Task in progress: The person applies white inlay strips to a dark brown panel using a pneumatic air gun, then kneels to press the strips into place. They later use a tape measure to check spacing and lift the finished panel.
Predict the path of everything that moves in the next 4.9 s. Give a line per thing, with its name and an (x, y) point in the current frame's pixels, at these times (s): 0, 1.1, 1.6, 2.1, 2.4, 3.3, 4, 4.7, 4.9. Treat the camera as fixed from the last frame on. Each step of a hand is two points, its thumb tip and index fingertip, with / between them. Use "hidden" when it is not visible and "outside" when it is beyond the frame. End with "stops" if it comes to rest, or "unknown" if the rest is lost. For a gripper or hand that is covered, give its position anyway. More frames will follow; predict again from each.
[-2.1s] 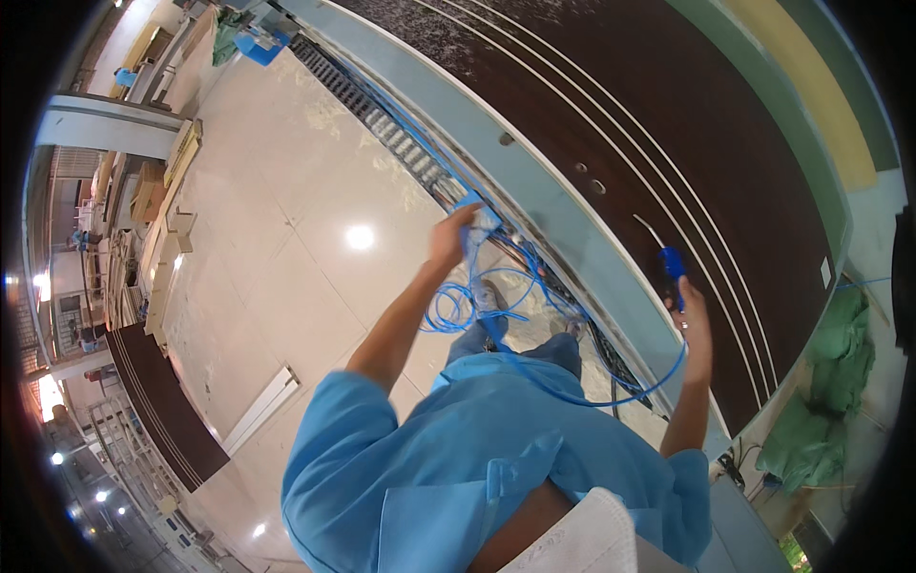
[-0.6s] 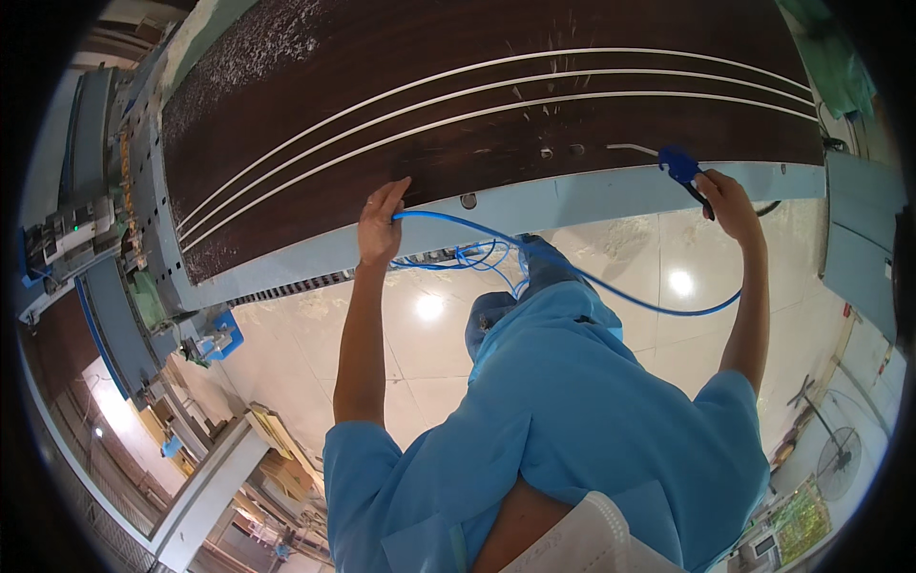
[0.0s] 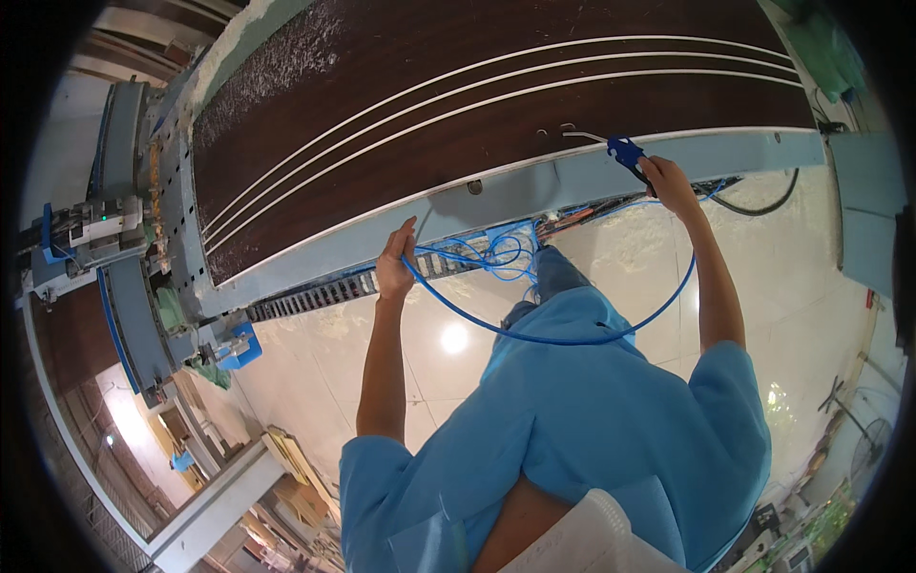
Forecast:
blue air blow gun: (625, 153) (789, 169) (840, 175) (811, 133) (803, 124) (659, 168) (522, 77) (507, 12) (636, 11)
blue air hose: (551, 341) (737, 326) (783, 273) (800, 268) (816, 244) (738, 343) (599, 354) (489, 177) (451, 48)
left hand: (411, 241)/(413, 222) (637, 240)/(630, 232) (684, 297)/(675, 292) (752, 291)/(745, 290) (769, 258)/(759, 255) (649, 410)/(643, 397) (522, 418)/(517, 405) (409, 161)/(395, 142) (405, 145)/(390, 128)
right hand: (641, 159)/(643, 177) (801, 180)/(793, 193) (844, 180)/(838, 194) (818, 136)/(816, 149) (812, 123)/(812, 138) (666, 168)/(668, 187) (529, 83)/(523, 104) (522, 18)/(520, 32) (645, 17)/(632, 27)

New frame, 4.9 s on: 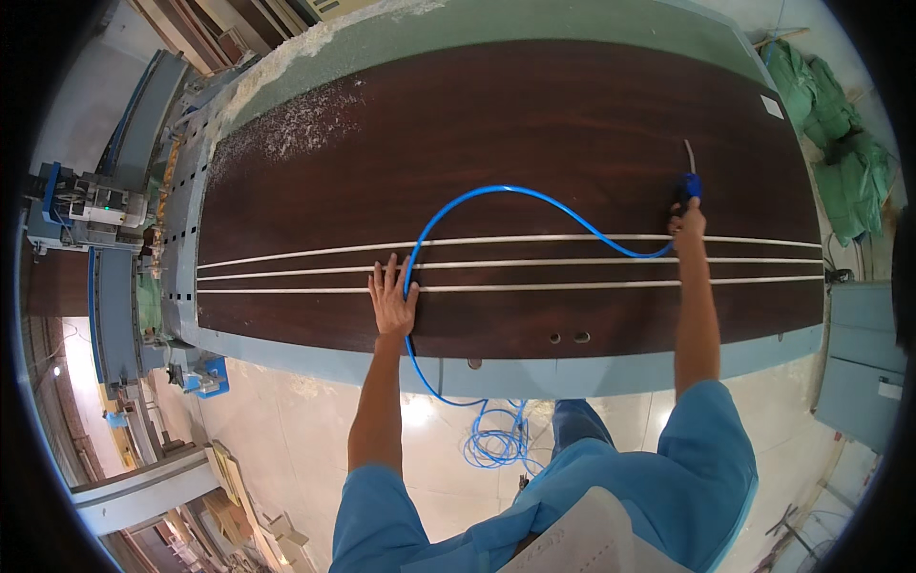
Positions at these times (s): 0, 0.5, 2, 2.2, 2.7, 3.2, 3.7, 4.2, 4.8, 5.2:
blue air blow gun: (691, 186) (540, 49) (219, 329) (207, 293) (339, 100) (276, 135) (441, 46) (316, 87) (315, 79) (466, 55)
blue air hose: (494, 189) (421, 151) (330, 394) (315, 377) (290, 219) (297, 241) (342, 217) (281, 194) (292, 203) (341, 229)
left hand: (418, 283)/(408, 258) (417, 285)/(407, 264) (310, 321)/(295, 303) (283, 312)/(270, 299) (284, 265)/(277, 249) (280, 273)/(274, 257) (293, 283)/(277, 260) (289, 281)/(276, 261) (289, 279)/(278, 262) (299, 282)/(276, 258)
right hand: (698, 195)/(681, 203) (546, 46)/(547, 62) (227, 330)/(228, 316) (214, 294)/(216, 280) (337, 104)/(359, 102) (283, 129)/(294, 135) (445, 40)/(452, 50) (318, 82)/(327, 89) (321, 84)/(330, 82) (466, 67)/(481, 72)

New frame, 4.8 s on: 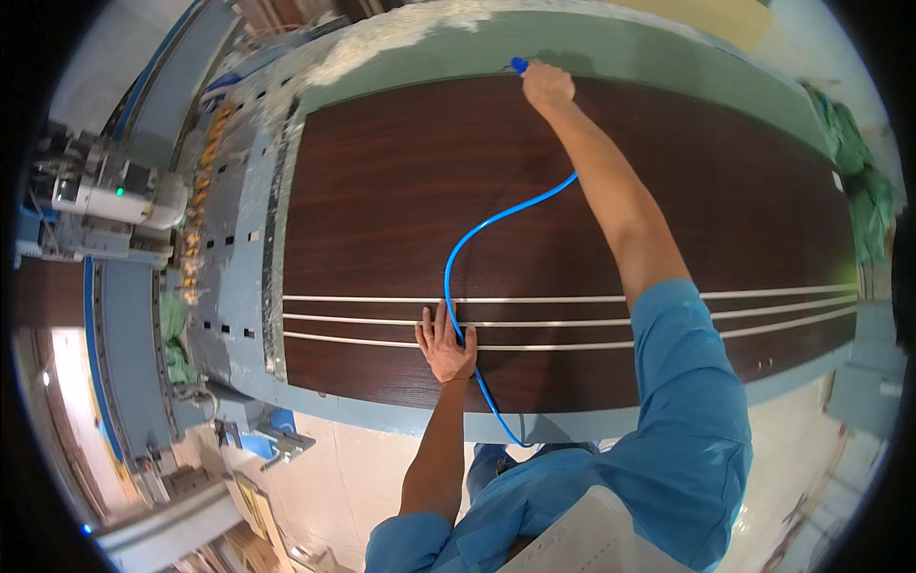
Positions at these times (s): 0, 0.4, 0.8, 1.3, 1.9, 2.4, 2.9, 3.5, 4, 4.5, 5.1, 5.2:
blue air blow gun: (520, 66) (708, 115) (703, 247) (466, 364) (319, 427) (288, 400) (274, 310) (290, 241) (373, 280) (563, 417) (771, 395) (766, 393)
blue air hose: (487, 223) (578, 270) (562, 298) (461, 465) (385, 491) (371, 471) (403, 457) (403, 422) (454, 475) (523, 514) (665, 443) (662, 447)
left hand: (473, 326)/(451, 302) (490, 330)/(454, 297) (490, 321)/(472, 296) (367, 402)/(361, 391) (313, 415)/(325, 402) (291, 403)/(305, 387) (327, 430)/(344, 409) (350, 430)/(364, 418) (369, 426)/(358, 404) (434, 417)/(418, 392) (568, 467)/(568, 459) (571, 468)/(570, 460)
right hand: (533, 75)/(537, 77) (711, 130)/(714, 136) (716, 254)/(714, 272) (481, 381)/(492, 378) (328, 437)/(318, 412) (306, 409)/(297, 394) (287, 319)/(287, 306) (309, 253)/(307, 236) (383, 298)/(397, 288) (577, 443)/(579, 426) (775, 415)/(773, 408) (770, 416)/(765, 407)

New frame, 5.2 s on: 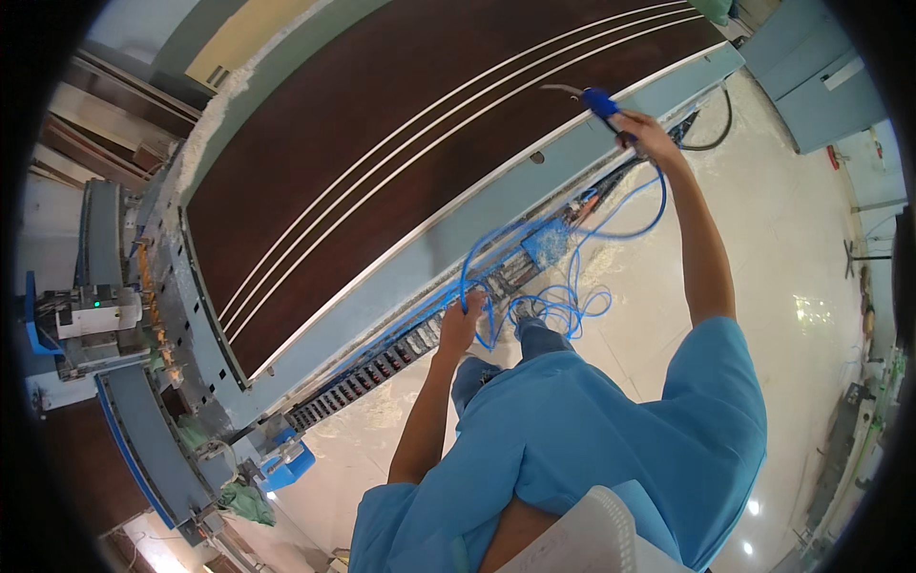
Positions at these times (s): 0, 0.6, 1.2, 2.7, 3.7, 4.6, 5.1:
blue air blow gun: (600, 103) (683, 109) (720, 93) outside outside (777, 128) (812, 238)
blue air hose: (537, 222) (626, 290) (708, 202) outside (645, 3) (812, 243) (859, 249)
left hand: (477, 304)/(479, 301) (498, 341)/(494, 337) (562, 321)/(559, 319) (602, 103)/(590, 86) (598, 94)/(588, 78) (774, 275)/(769, 271) (773, 252)/(770, 255)
right hand: (625, 115)/(622, 117) (683, 116)/(677, 122) (711, 96)/(710, 103) outside outside/(467, 3) (781, 136)/(774, 136) (773, 244)/(765, 248)

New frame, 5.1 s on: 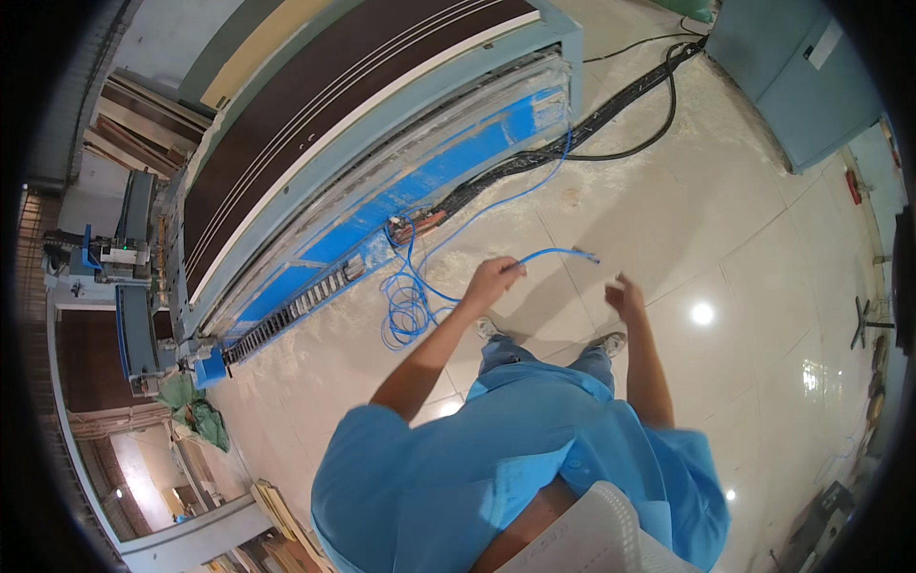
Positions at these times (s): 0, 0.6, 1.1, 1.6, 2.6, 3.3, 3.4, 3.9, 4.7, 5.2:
blue air blow gun: (585, 255) (589, 296) hidden hidden (707, 263) stops
blue air hose: (530, 258) (600, 190) (747, 248) stops
left hand: (521, 274)/(520, 279) (589, 264)/(579, 265) (790, 249)/(784, 251) (816, 259)/(806, 262) (854, 267)/(849, 269) (871, 302)/(867, 306) (871, 304)/(867, 308) (864, 294)/(861, 298) (860, 292)/(857, 296) (871, 241)/(868, 245)
right hand: (622, 273)/(615, 278) (734, 428)/(728, 427) (758, 376)/(750, 376) (831, 367)/(825, 365) (887, 292)/(882, 293) (890, 265)/(886, 266) (891, 265)/(887, 267) unknown

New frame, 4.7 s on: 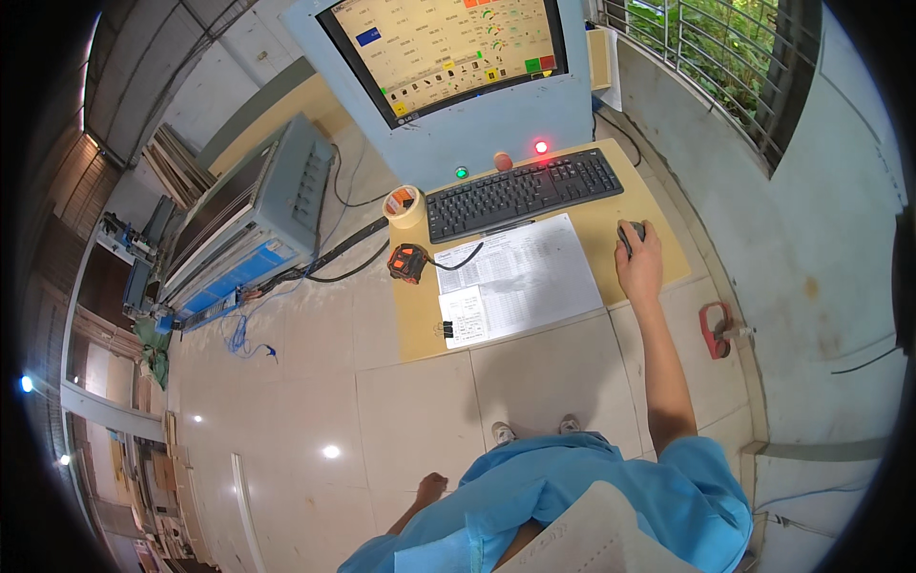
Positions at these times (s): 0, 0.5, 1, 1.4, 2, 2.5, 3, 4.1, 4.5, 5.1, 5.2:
black and orange tape measure: (408, 262) (408, 262) (408, 262) (408, 262) (408, 262) (408, 262) (408, 262) (390, 268) (356, 363) (345, 351) (331, 348)
left hand: (448, 479)/(446, 480) (499, 426)/(500, 430) (455, 400)/(459, 399) (395, 322)/(387, 318) (407, 319)/(401, 318) (408, 320)/(402, 321) (408, 321)/(403, 320) (402, 268)/(383, 259) (344, 363)/(359, 355) (341, 346)/(363, 359) (325, 342)/(345, 353)
right hand: (622, 245)/(623, 222) (622, 244)/(624, 222) (622, 244)/(625, 220) (623, 206)/(627, 185) (613, 191)/(598, 175) (631, 188)/(618, 173) (612, 191)/(595, 179) (565, 374)/(554, 367) (412, 407)/(407, 381) (342, 365)/(345, 348) (332, 361)/(334, 342)

